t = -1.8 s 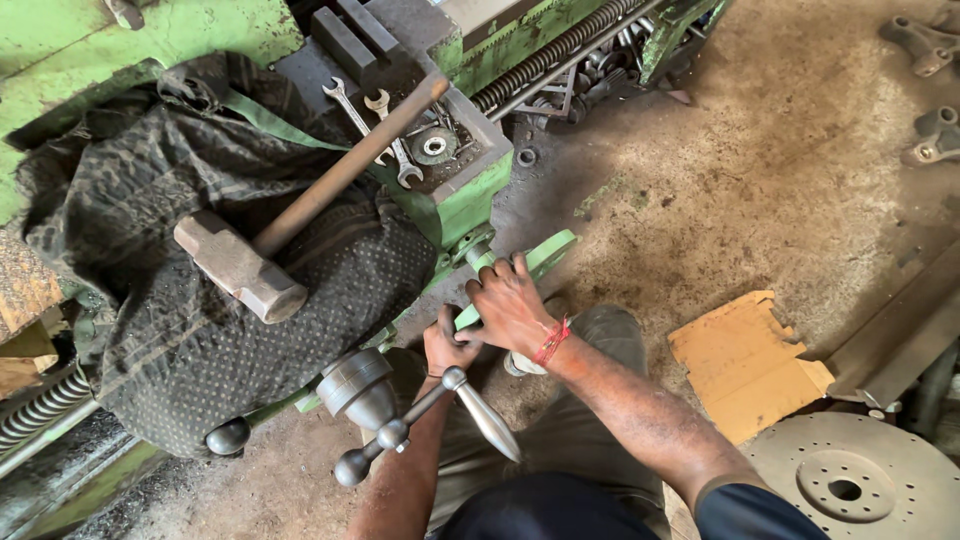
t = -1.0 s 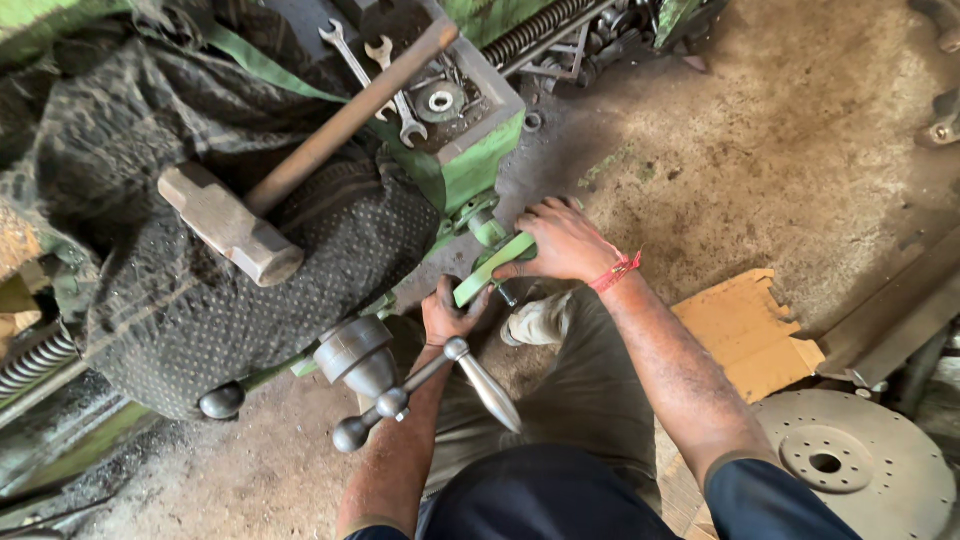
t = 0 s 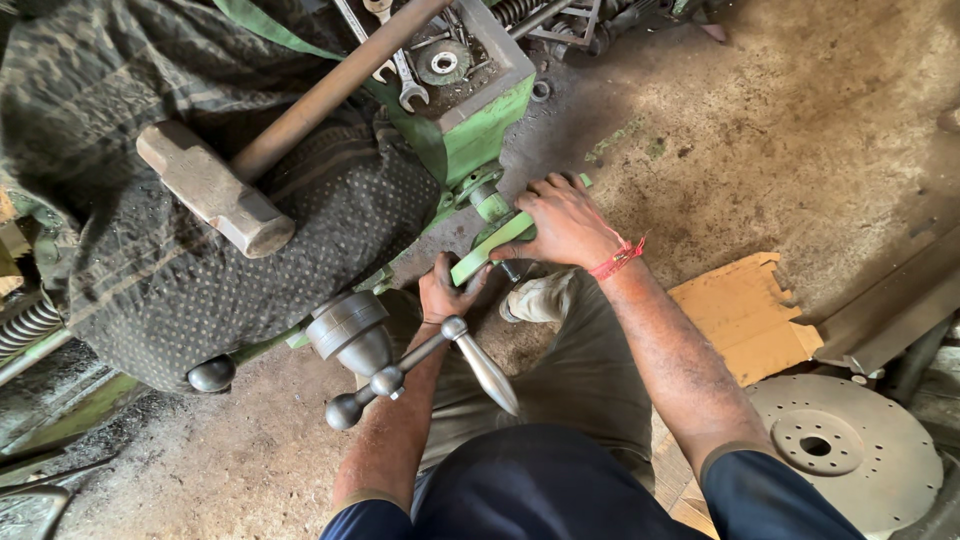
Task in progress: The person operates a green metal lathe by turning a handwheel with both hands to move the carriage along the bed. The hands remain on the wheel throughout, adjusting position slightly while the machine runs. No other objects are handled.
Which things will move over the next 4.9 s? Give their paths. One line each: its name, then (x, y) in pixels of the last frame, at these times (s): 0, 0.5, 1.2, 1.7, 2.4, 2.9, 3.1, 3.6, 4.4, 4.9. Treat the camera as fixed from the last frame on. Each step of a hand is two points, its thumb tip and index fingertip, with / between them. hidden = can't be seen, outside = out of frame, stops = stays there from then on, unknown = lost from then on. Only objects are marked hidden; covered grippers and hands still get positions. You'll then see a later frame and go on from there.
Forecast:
left hand: (488, 269)/(455, 263) (487, 272)/(454, 264) (484, 273)/(451, 267) (483, 271)/(452, 267) (481, 274)/(451, 268) (480, 273)/(450, 268) (480, 274)/(450, 268) (479, 280)/(450, 271) (485, 266)/(475, 242) (484, 262)/(472, 241)
right hand: (497, 264)/(525, 211) (496, 267)/(522, 212) (489, 266)/(515, 211) (487, 266)/(516, 209) (485, 266)/(511, 214) (483, 267)/(509, 214) (482, 266)/(507, 214) (481, 276)/(509, 222) (488, 273)/(508, 223) (503, 258)/(523, 209)

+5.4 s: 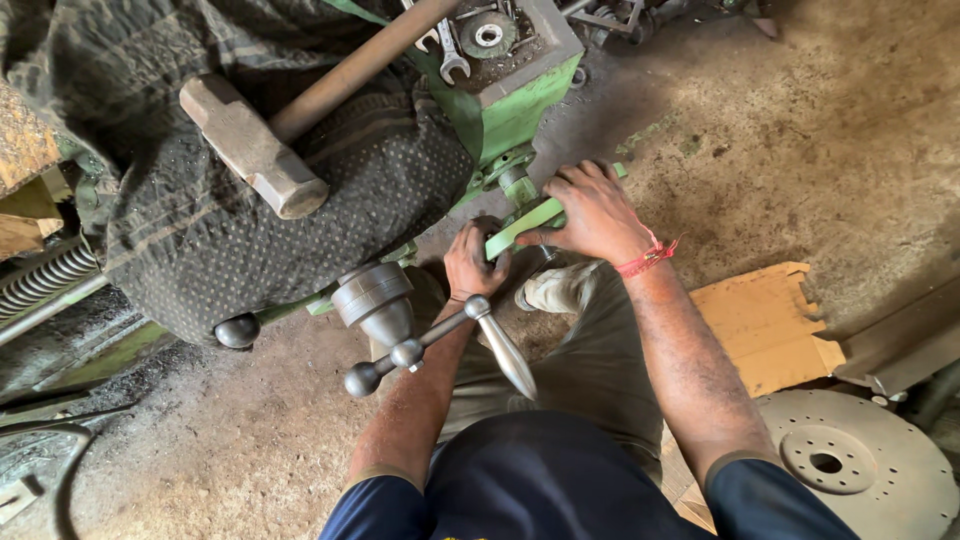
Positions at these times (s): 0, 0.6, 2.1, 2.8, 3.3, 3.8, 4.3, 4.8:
right hand: (524, 247)/(548, 194) (521, 245)/(547, 193) (514, 248)/(542, 197) (511, 249)/(539, 197) (508, 251)/(537, 196) (508, 252)/(535, 197) (505, 256)/(532, 202) (504, 256)/(529, 205)

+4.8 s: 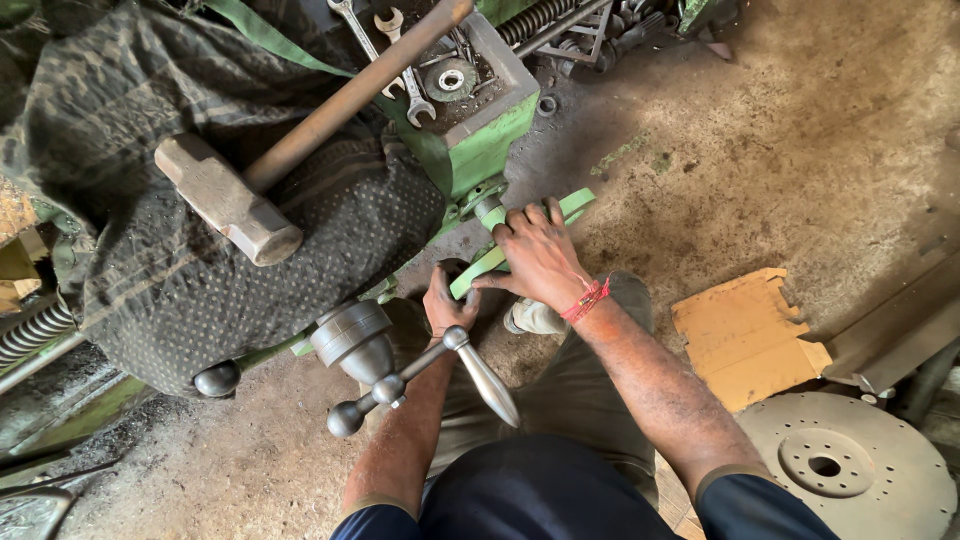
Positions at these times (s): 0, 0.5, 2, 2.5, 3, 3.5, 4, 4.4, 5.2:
right hand: (479, 289)/(502, 238) (479, 285)/(501, 235) (475, 288)/(495, 241) (473, 289)/(494, 243) (470, 295)/(489, 243) (471, 296)/(489, 243) (474, 291)/(488, 243) (515, 263)/(535, 210) (510, 268)/(534, 221)

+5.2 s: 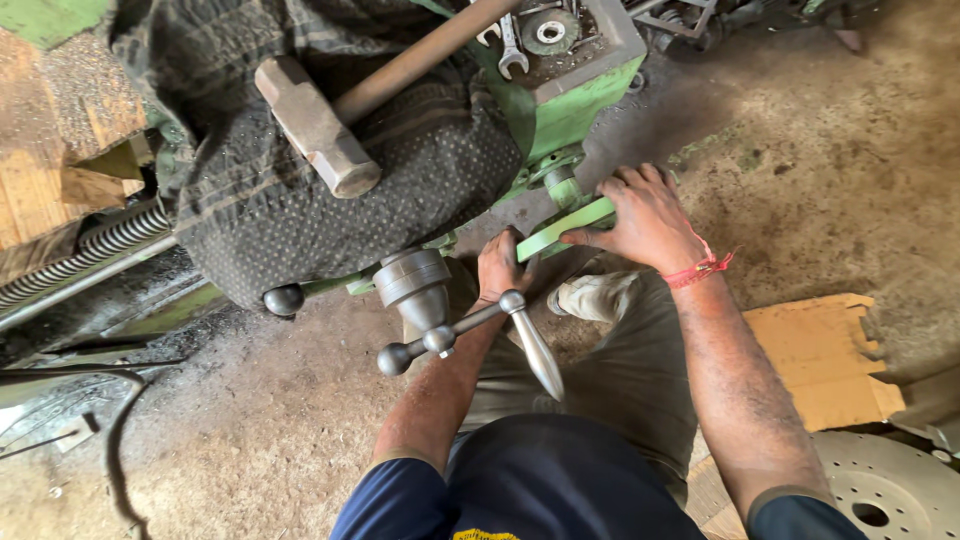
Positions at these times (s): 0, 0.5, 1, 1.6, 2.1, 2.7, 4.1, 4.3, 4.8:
green lathe handwheel: (586, 218) (591, 220) (592, 220) (597, 218) (596, 220) (592, 218) (611, 210) (611, 203) (608, 202)
left hand: (535, 255)/(518, 240) (535, 256)/(517, 244) (488, 227)/(519, 236) (488, 210)/(523, 235) (489, 207)/(511, 231) (492, 208)/(516, 228) (557, 251)/(550, 217) (567, 240)/(554, 224) (564, 240)/(551, 217)

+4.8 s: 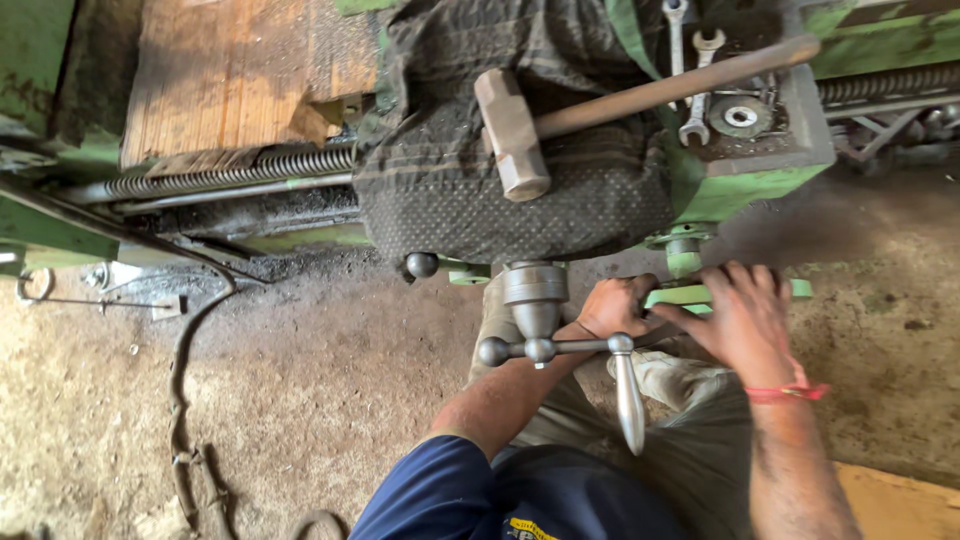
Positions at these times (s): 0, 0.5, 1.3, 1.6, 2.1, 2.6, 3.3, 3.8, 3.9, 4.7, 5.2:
green lathe handwheel: (723, 297) (708, 294) (704, 296) (693, 299) (685, 294) (678, 304) (674, 306) (677, 312) (677, 315) (678, 308) (674, 302)
left hand: (662, 317)/(657, 290) (652, 312)/(647, 289) (647, 314)/(641, 289) (637, 312)/(627, 295) (622, 309)/(613, 293) (614, 311)/(603, 295) (611, 312)/(599, 298) (612, 314)/(601, 296) (610, 315)/(599, 297) (605, 311)/(595, 290) (604, 309)/(594, 285)
right hand: (660, 312)/(705, 282) (693, 308)/(733, 272) (680, 314)/(729, 275) (662, 313)/(714, 274) (650, 310)/(708, 270) (639, 323)/(699, 280) (632, 328)/(692, 290) (630, 333)/(695, 291) (628, 335)/(691, 297) (631, 330)/(694, 286) (625, 321)/(688, 285)

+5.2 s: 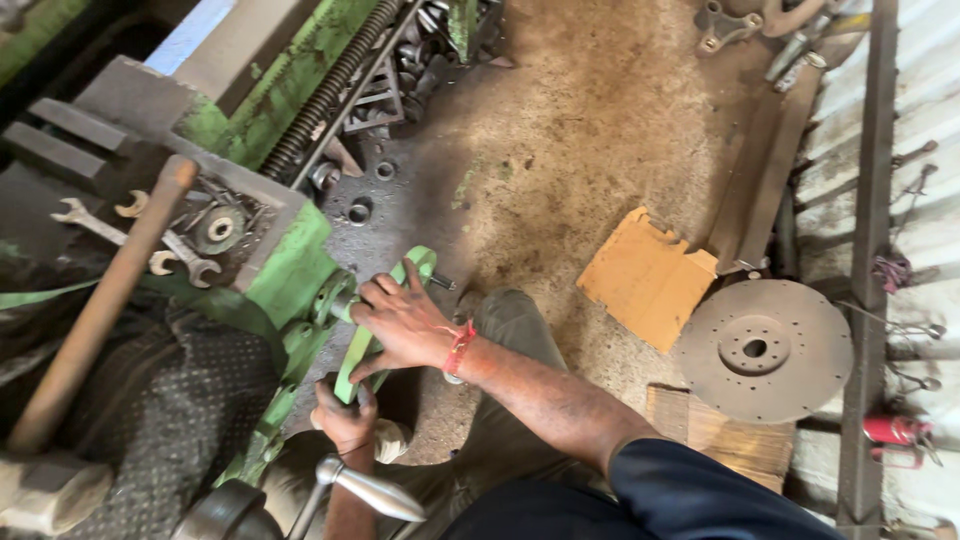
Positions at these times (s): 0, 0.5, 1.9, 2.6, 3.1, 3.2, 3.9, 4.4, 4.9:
green lathe handwheel: (384, 324) (393, 320) (397, 310) stops
left hand: (363, 378)/(336, 374) (373, 373)/(351, 371) (377, 368)/(359, 364) (377, 376)/(355, 372) stops

